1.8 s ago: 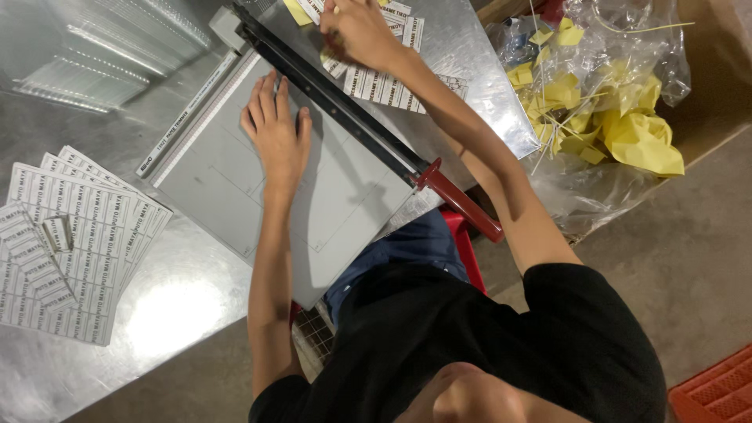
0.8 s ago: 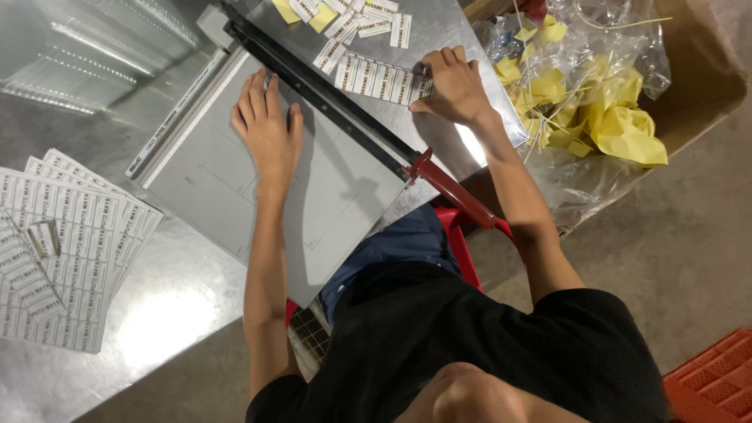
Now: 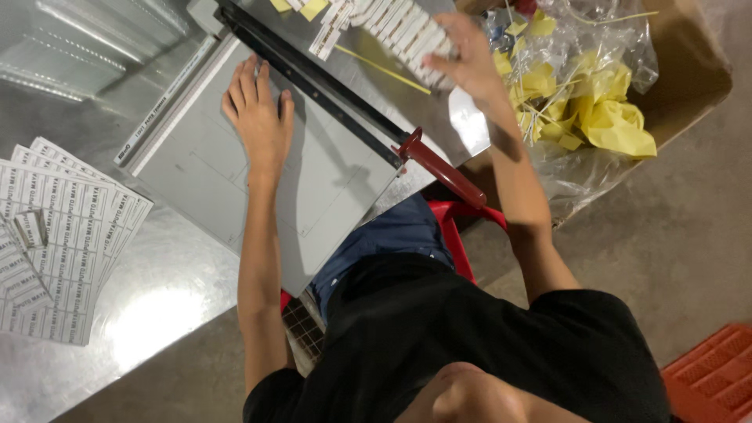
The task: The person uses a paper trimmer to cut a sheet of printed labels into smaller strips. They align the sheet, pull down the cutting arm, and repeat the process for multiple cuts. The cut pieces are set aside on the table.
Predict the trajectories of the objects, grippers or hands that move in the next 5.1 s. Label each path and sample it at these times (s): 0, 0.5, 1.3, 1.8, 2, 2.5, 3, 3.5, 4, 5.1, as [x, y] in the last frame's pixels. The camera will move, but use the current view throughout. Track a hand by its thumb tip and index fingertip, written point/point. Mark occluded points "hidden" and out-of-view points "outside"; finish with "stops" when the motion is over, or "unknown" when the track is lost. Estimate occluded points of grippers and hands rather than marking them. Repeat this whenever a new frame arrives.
black trimmer cutting arm with red handle: [353, 102] [353, 102] [353, 102] [353, 102] [353, 102] [353, 102] [363, 103] [348, 97] [351, 109] [358, 119]
stack of Sesame Tikoy label strips: [405, 33] [320, 140] [244, 135] [243, 131] [243, 131] [234, 146] [217, 161] stops
single Sesame Tikoy label strip: hidden hidden hidden hidden hidden hidden [320, 136] [314, 104] [303, 102] [302, 103]
thin yellow paper offcut: [383, 69] [383, 69] [405, 87] hidden hidden hidden hidden hidden hidden hidden
left hand: [286, 94]/[265, 65] [305, 138]/[280, 113] [251, 172]/[238, 147] [258, 161]/[235, 146] [261, 157]/[224, 134] [245, 156]/[220, 136] [316, 110]/[306, 99] [312, 105]/[303, 89] [302, 100]/[292, 83] [301, 97]/[292, 79]
right hand: [419, 59]/[426, 22] [343, 173]/[337, 143] [440, 120]/[437, 80] [476, 105]/[477, 88] [551, 54]/[591, 32] [481, 46]/[489, 6] [423, 170]/[419, 110] [412, 157]/[389, 111] [414, 168]/[392, 123] [413, 169]/[394, 130]

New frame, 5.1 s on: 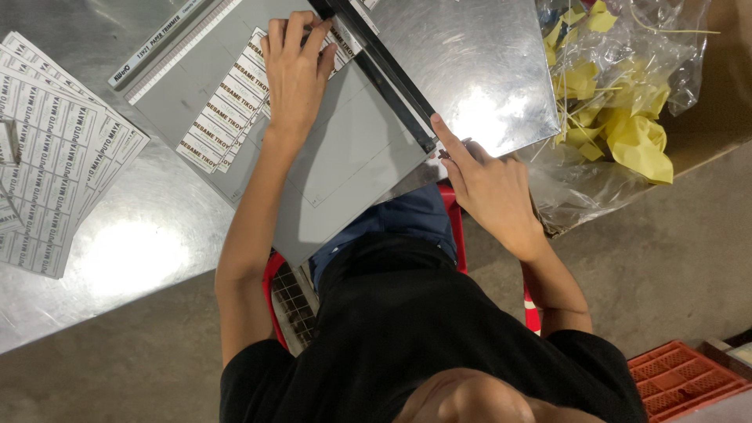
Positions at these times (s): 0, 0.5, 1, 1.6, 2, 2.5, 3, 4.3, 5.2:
left hand: [334, 46]/[329, 22] [333, 48]/[329, 25] [336, 49]/[331, 26] [331, 62]/[325, 44] [338, 55]/[331, 33] [334, 52]/[331, 31] [334, 51]/[331, 29] [341, 61]/[351, 53] [349, 61]/[343, 49]
right hand: [446, 160]/[438, 114] [446, 162]/[439, 114] [442, 162]/[436, 119] [453, 159]/[449, 106] [448, 161]/[443, 111] [443, 164]/[441, 114] [443, 164]/[441, 116] [442, 162]/[439, 114] [430, 9]/outside

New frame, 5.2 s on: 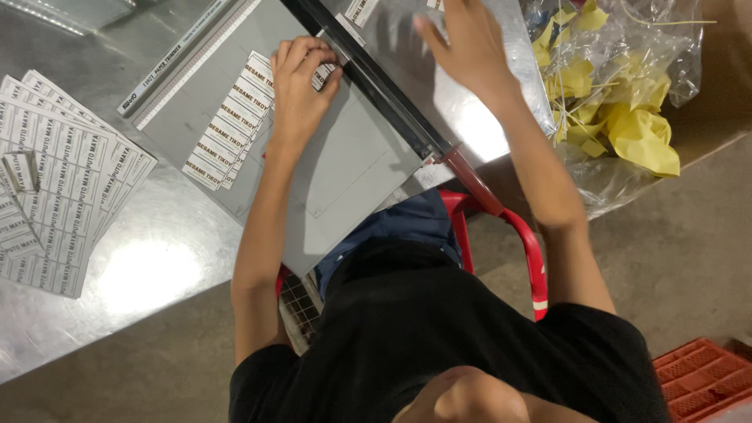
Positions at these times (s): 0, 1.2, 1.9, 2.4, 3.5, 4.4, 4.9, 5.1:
single Sesame Tikoy label strip: [322, 74] [322, 77] [317, 66] [316, 63] stops
left hand: [341, 74]/[334, 62] [337, 74]/[333, 62] [323, 65]/[318, 51] [323, 63]/[318, 50] [324, 62]/[319, 47] [324, 67]/[319, 54] [323, 57]/[318, 45] [319, 56]/[317, 46]
right hand: [414, 19]/outside [457, 176]/[457, 115] [449, 173]/[434, 126] [442, 175]/[430, 130] [437, 175]/[429, 135] [448, 174]/[439, 126] [445, 176]/[435, 133] [444, 175]/[434, 132]

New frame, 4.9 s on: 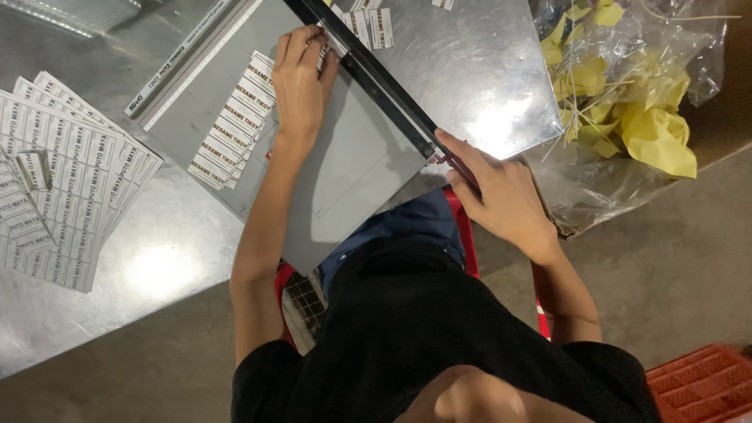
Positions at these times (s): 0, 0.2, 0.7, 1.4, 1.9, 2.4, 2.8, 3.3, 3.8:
right hand: [452, 173]/[442, 129] [451, 173]/[442, 129] [473, 70]/[464, 42] [435, 124]/[438, 78] [448, 165]/[445, 116] [446, 166]/[443, 117] [446, 165]/[442, 118] [439, 163]/[436, 121] [452, 165]/[451, 119]

